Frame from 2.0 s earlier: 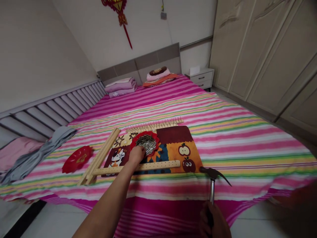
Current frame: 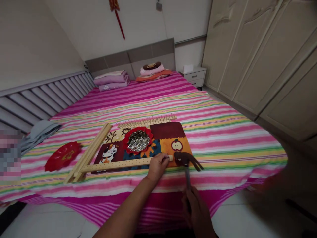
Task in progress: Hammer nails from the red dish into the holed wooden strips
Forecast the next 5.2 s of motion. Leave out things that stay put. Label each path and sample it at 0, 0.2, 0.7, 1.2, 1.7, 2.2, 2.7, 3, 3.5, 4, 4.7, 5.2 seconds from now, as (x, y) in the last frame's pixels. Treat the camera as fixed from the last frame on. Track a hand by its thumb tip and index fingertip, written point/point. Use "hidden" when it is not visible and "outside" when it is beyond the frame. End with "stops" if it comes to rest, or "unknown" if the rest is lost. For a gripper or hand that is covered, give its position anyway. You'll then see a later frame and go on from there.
claw hammer: hidden hidden (198, 177) (198, 177) (197, 177) (197, 178) (197, 177) (197, 177) (182, 167) (196, 176) stops
small steel nail: hidden hidden hidden (136, 144) (145, 151) (154, 154) (164, 153) (165, 154) (165, 156) (165, 156) hidden hidden
left hand: (168, 158)/(170, 159) (168, 160)/(169, 159) (137, 148)/(138, 148) (135, 144)/(136, 146) (146, 152)/(144, 153) (155, 157)/(154, 157) (167, 154)/(163, 154) (166, 155)/(164, 155) (164, 156)/(165, 158) (163, 157)/(164, 156) (139, 147)/(137, 149) (141, 145)/(139, 146)

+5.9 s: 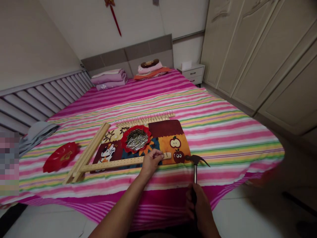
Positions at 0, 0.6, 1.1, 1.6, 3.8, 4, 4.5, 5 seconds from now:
left hand: (164, 155)/(162, 156) (163, 155)/(163, 156) (163, 156)/(162, 157) (163, 154)/(161, 156) (163, 158)/(164, 156) (147, 151)/(149, 149) (136, 146)/(137, 147) (137, 147)/(138, 148)

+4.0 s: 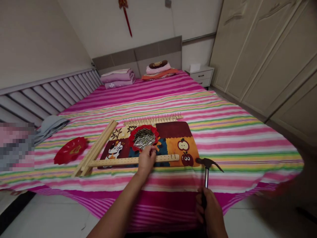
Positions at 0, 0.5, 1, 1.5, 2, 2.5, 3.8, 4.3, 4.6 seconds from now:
claw hammer: (207, 177) (205, 177) (205, 177) (206, 178) (205, 178) (205, 177) (196, 167) (204, 172) (204, 172)
small steel nail: hidden hidden (145, 146) (152, 156) (152, 157) (166, 152) (168, 154) hidden hidden
left hand: (154, 151)/(156, 149) (143, 145)/(144, 146) (145, 146)/(146, 147) (149, 160)/(151, 161) (153, 161)/(155, 159) (166, 152)/(165, 151) (167, 156)/(169, 156) (143, 145)/(145, 145) (144, 144)/(145, 145)
right hand: (203, 185)/(199, 191) (203, 185)/(198, 190) (203, 185)/(199, 190) (203, 185)/(199, 190) (203, 185)/(199, 190) (203, 185)/(199, 190) (190, 185)/(194, 186) (201, 180)/(198, 186) (201, 180)/(198, 188)

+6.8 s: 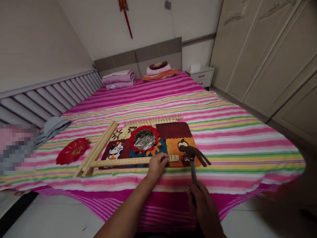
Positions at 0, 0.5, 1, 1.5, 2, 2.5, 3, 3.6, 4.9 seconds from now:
claw hammer: (193, 171) (206, 174) (204, 173) (205, 173) (204, 174) (199, 173) stops
small steel nail: hidden hidden (147, 141) (161, 153) (163, 155) (164, 156) (164, 156) hidden hidden
left hand: (168, 159)/(169, 159) (149, 145)/(151, 144) (147, 143)/(149, 144) (163, 151)/(159, 151) (164, 155)/(163, 156) (163, 157)/(164, 158) (164, 157)/(165, 157) (149, 145)/(150, 147) (164, 157)/(162, 157)
right hand: (186, 188)/(188, 187) (203, 181)/(199, 188) (201, 182)/(198, 189) (202, 181)/(198, 188) (201, 181)/(199, 188) (195, 184)/(192, 193) unknown

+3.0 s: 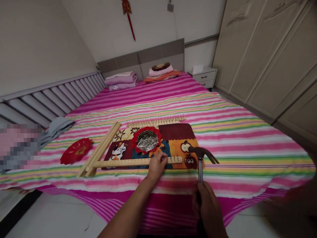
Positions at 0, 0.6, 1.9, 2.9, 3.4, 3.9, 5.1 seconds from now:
small steel nail: hidden hidden hidden hidden hidden (147, 143) (163, 156)
left hand: (167, 158)/(168, 158) (152, 145)/(153, 147) (167, 158)/(165, 158) (166, 160)/(167, 162) (149, 148)/(151, 147) (147, 146)/(148, 146) (165, 155)/(163, 154)

